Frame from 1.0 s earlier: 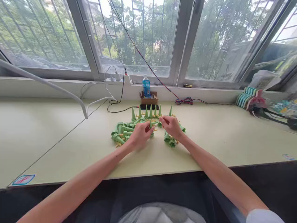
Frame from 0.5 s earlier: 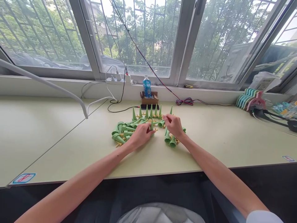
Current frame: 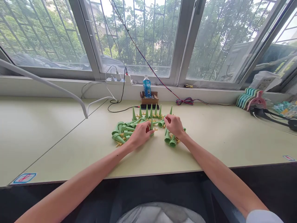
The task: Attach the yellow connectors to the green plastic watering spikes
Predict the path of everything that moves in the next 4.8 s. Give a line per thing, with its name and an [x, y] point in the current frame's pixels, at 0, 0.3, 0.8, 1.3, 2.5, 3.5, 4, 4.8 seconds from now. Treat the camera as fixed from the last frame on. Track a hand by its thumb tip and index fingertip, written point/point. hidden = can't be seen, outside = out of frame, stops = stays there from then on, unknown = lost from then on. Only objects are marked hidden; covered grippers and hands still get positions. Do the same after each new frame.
left hand: [154, 131]/[149, 132] [155, 125]/[150, 124] [161, 139]/[156, 144] [162, 141]/[156, 146] [159, 140]/[153, 145] [154, 131]/[150, 119] [156, 131]/[157, 122] [156, 129]/[154, 126]
right hand: [165, 119]/[165, 122] [166, 117]/[168, 122] [169, 118]/[172, 123] [167, 120]/[171, 125] [189, 138]/[186, 140] [163, 123]/[164, 125] [166, 121]/[165, 123] [166, 124]/[163, 125]

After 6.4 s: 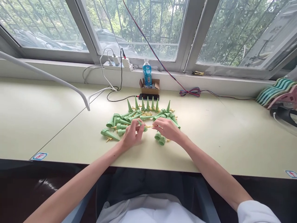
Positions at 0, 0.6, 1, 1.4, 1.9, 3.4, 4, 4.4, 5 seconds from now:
small yellow connector: [151, 127] [153, 128] [152, 128] [152, 128] [150, 130] [148, 130] [147, 130] [148, 129] [144, 125]
left hand: [144, 127]/[142, 124] [144, 127]/[142, 124] [144, 128]/[143, 124] [144, 127]/[143, 123] [145, 131]/[145, 125] [144, 129]/[144, 124] [144, 130]/[144, 124] [145, 129]/[144, 124] [140, 122]/[140, 118]
right hand: [154, 127]/[154, 129] [154, 128]/[154, 129] [154, 128]/[154, 129] [154, 129]/[154, 129] [152, 131]/[152, 131] [149, 132]/[149, 131] [149, 131]/[149, 132] [149, 131]/[149, 129] [145, 126]/[145, 127]

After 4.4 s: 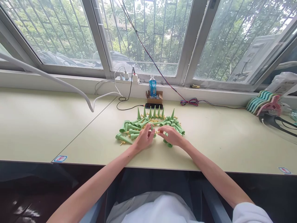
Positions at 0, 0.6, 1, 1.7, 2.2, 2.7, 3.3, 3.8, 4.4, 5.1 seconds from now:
left hand: [155, 132]/[155, 127] [151, 126]/[151, 123] [150, 125]/[150, 121] [153, 126]/[153, 123] stops
right hand: [159, 134]/[158, 133] [155, 130]/[154, 131] stops

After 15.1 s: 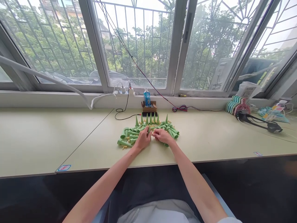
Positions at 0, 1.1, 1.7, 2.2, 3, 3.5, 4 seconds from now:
green plastic watering spike: [149, 132] [150, 130] [151, 130] [151, 130] [133, 121] stops
left hand: [151, 132]/[150, 133] [152, 130]/[150, 132] [153, 131]/[151, 134] [153, 131]/[150, 136] [134, 117]/[133, 121] [136, 120]/[135, 121] [133, 120]/[131, 120]
right hand: [153, 134]/[155, 137] [154, 127]/[155, 133] [163, 120]/[160, 126] [161, 122]/[160, 129] stops

